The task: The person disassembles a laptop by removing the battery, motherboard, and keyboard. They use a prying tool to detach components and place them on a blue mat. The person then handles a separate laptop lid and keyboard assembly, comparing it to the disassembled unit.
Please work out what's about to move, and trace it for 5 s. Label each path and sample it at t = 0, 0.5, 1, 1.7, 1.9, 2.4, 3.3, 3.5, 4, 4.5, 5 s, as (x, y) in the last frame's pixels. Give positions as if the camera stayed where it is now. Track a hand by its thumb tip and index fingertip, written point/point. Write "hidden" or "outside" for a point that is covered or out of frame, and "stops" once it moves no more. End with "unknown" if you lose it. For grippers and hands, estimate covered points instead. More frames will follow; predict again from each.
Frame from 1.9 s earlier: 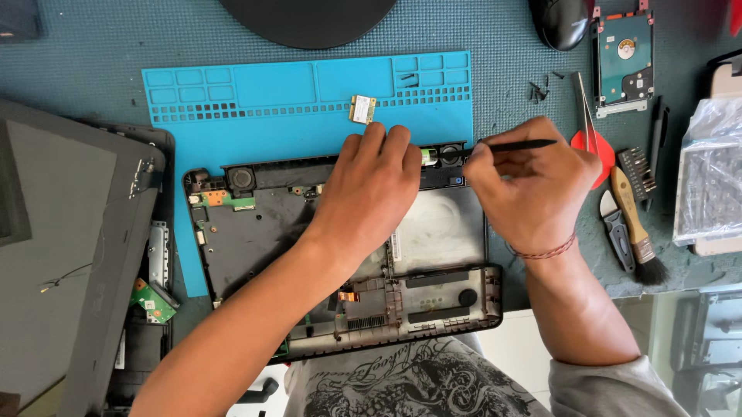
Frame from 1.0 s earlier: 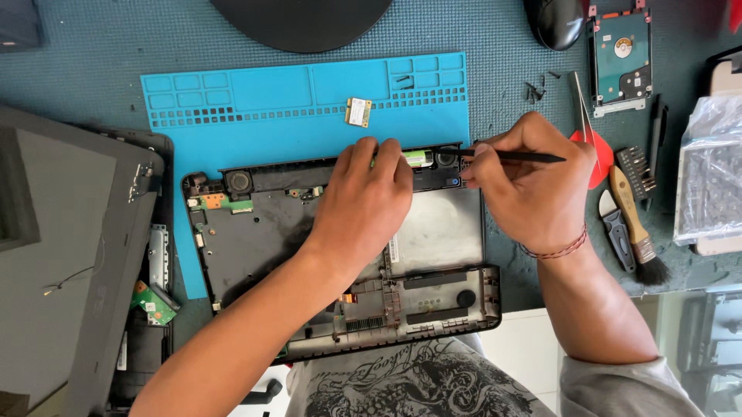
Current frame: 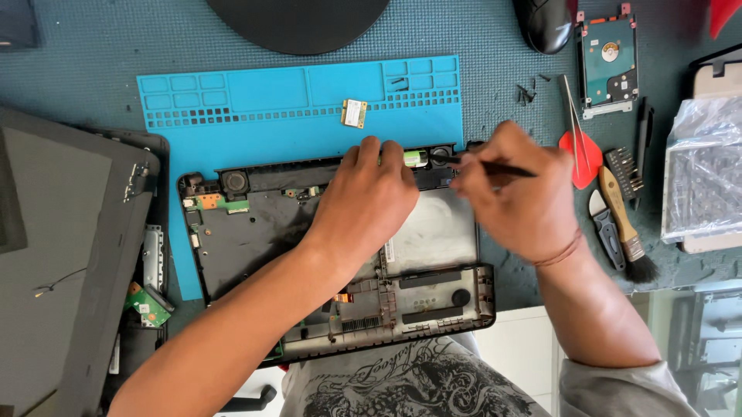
black plastic prying tool: (489, 167) (489, 164) (506, 154) (475, 144) (462, 128) (473, 132) (459, 117) (464, 169) (429, 92) (448, 147) (430, 93)
left hand: (375, 183)/(384, 196) (393, 172)/(397, 193) (378, 180)/(387, 194) (385, 173)/(398, 172) (392, 170)/(395, 172) (359, 187)/(349, 170) (316, 204)/(304, 183) (310, 197)/(300, 186) (312, 198)/(304, 181) (347, 199)/(324, 173) (365, 186)/(319, 180)
right hand: (471, 161)/(479, 175) (461, 159)/(472, 174) (477, 153)/(491, 163) (446, 163)/(459, 160) (441, 153)/(437, 144) (438, 158)/(428, 152) (427, 142)/(433, 152) (429, 176)/(427, 171) (411, 126)/(414, 122) (413, 159)/(409, 164) (409, 123)/(418, 126)

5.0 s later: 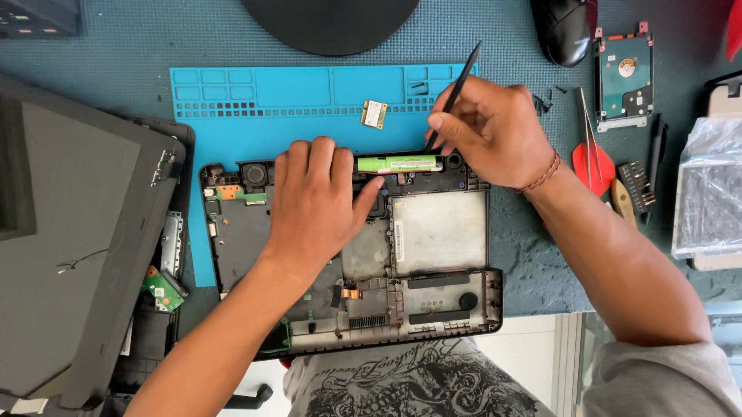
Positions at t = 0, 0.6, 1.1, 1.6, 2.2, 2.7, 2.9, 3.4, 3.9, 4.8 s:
black plastic prying tool: (453, 96) (462, 87) (489, 122) (467, 109) (491, 70) (446, 146) (447, 150) (402, 147) (307, 167) (292, 168)
green and black laptop battery: (362, 166) (362, 166) (362, 166) (362, 166) (329, 174) (383, 171) (354, 172) (336, 179) (281, 189) (243, 201)
left hand: (383, 184)/(339, 176) (397, 169)/(397, 175) (398, 168)/(401, 170) (397, 169)/(401, 166) (404, 166)/(404, 168) (412, 188)/(378, 146) (295, 188)/(269, 170) (283, 230)/(255, 176) (289, 228)/(241, 219) (286, 236)/(246, 208)
right hand: (431, 124)/(439, 128) (440, 109)/(447, 113) (460, 138)/(453, 137) (438, 140)/(434, 130) (476, 99)/(462, 102) (431, 173)/(431, 163) (435, 169)/(444, 170) (399, 182)/(395, 182) (294, 191)/(344, 181) (294, 199)/(325, 196)

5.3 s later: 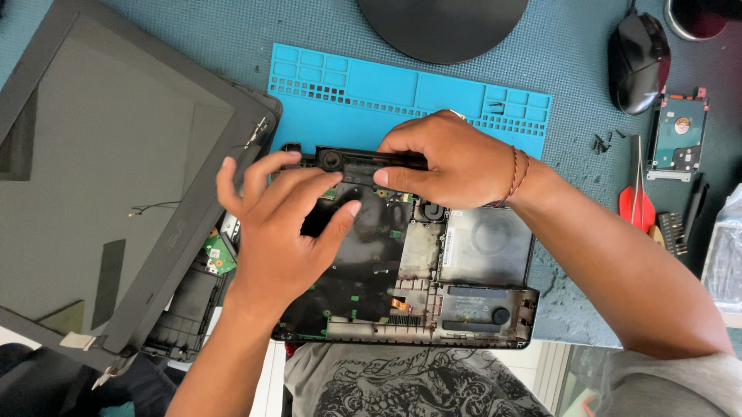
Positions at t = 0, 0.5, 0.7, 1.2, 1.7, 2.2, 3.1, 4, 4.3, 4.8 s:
black plastic prying tool: (383, 155) (384, 157) (380, 159) (377, 157) (379, 155) (378, 152) (448, 16) (443, 125) (435, 157) (445, 215)
green and black laptop battery: (377, 168) (378, 170) (377, 170) (373, 171) (373, 171) (372, 171) (471, 101) (473, 188) (460, 210) (448, 245)
left hand: (357, 208)/(341, 190) (341, 217)/(344, 220) (336, 232)/(337, 242) (338, 205)/(331, 170) (339, 204)/(336, 202) (339, 205)/(332, 200) (340, 220)/(328, 224) (333, 197)/(331, 212) (391, 238)/(371, 175) (427, 262)/(422, 221)
right hand: (380, 181)/(395, 185) (380, 179)/(397, 186) (382, 178)/(390, 183) (380, 179)/(391, 184) (380, 178)/(391, 183) (379, 175)/(394, 182) (447, 66)/(485, 93) (452, 155)/(434, 159) (438, 189)/(416, 181) (440, 236)/(416, 230)

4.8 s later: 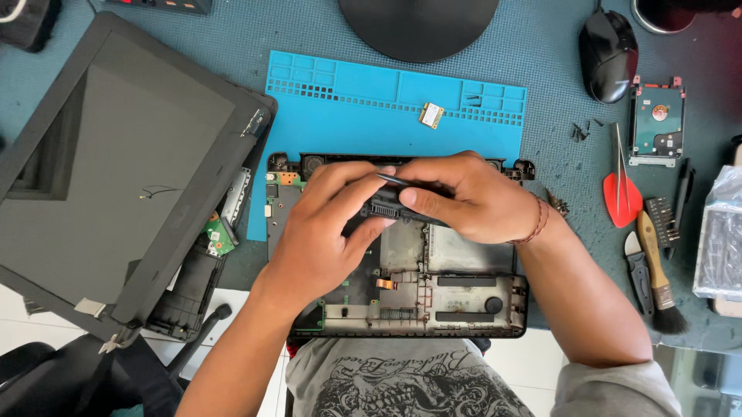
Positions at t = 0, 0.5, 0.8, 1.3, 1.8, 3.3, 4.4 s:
black plastic prying tool: (412, 184) (420, 178) (425, 180) (411, 184) (445, 174) (471, 167) (559, 85)
green and black laptop battery: (415, 211) (419, 207) (421, 206) (424, 219) (405, 190) (409, 177) (534, 94)
left hand: (392, 222)/(388, 186) (399, 222)/(396, 181) (404, 223)/(397, 184) (395, 228)/(395, 202) (355, 197)/(356, 192) (373, 189)/(340, 159) (371, 208)/(358, 162)
right hand: (405, 201)/(388, 201) (411, 201)/(408, 206) (416, 204)/(403, 199) (408, 200)/(429, 222) (438, 215)/(419, 193) (462, 202)/(449, 188) (549, 119)/(563, 107)

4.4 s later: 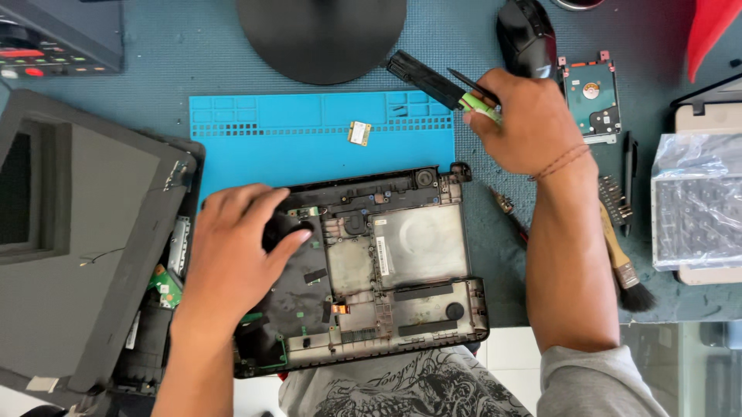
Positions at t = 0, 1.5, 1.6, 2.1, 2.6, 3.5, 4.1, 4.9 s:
black plastic prying tool: (473, 86) (470, 228) (470, 228) (470, 228) (470, 228) hidden hidden hidden
green and black laptop battery: (456, 96) (481, 123) stops
green motherboard with black backing sheet: (292, 278) (292, 278) (292, 278) (273, 277) (281, 280) (388, 160) (329, 270) (339, 235)
left hand: (304, 241)/(285, 196) (259, 277)/(239, 254) (255, 274)/(237, 253) (227, 285)/(221, 263) (207, 325)/(207, 291) (189, 318)/(197, 274) (255, 307)/(254, 245) (275, 303)/(251, 238)
right hand: (471, 121)/(484, 106) (483, 228)/(498, 198) (475, 223)/(489, 200) (313, 270)/(322, 214) (324, 260)/(331, 237) (429, 191)/(461, 161) (403, 316)/(376, 286) (434, 245)/(421, 234)

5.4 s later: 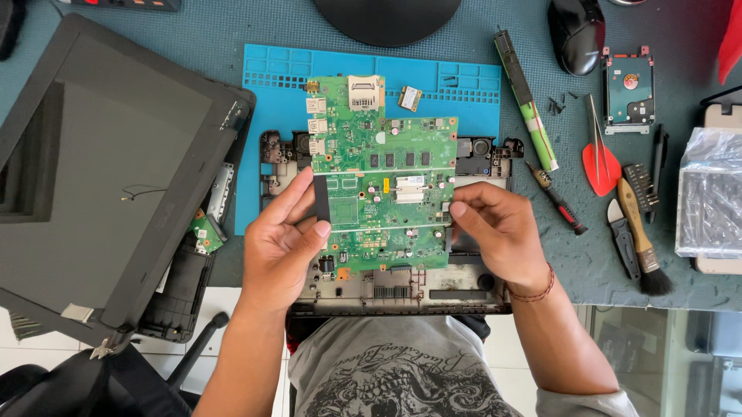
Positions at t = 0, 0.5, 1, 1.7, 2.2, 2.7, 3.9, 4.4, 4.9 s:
green motherboard with black backing sheet: (383, 185) (385, 185) (393, 189) (395, 191) (379, 171) (387, 175) (422, 191) (418, 163) (399, 163)
left hand: (326, 235)/(307, 179) (330, 235)/(311, 182) (337, 239)/(320, 193) (339, 243)/(319, 202) (321, 223)/(286, 174) (322, 223)/(309, 181) (382, 235)/(400, 243) (323, 202)/(327, 197) (329, 188)/(320, 172)
right hand: (460, 214)/(449, 211) (461, 212)/(452, 208) (473, 194)/(458, 215) (469, 184)/(471, 221) (471, 191)/(462, 173) (464, 191)/(456, 196) (478, 173)/(474, 131) (474, 166)/(476, 154) (489, 176)/(475, 166)

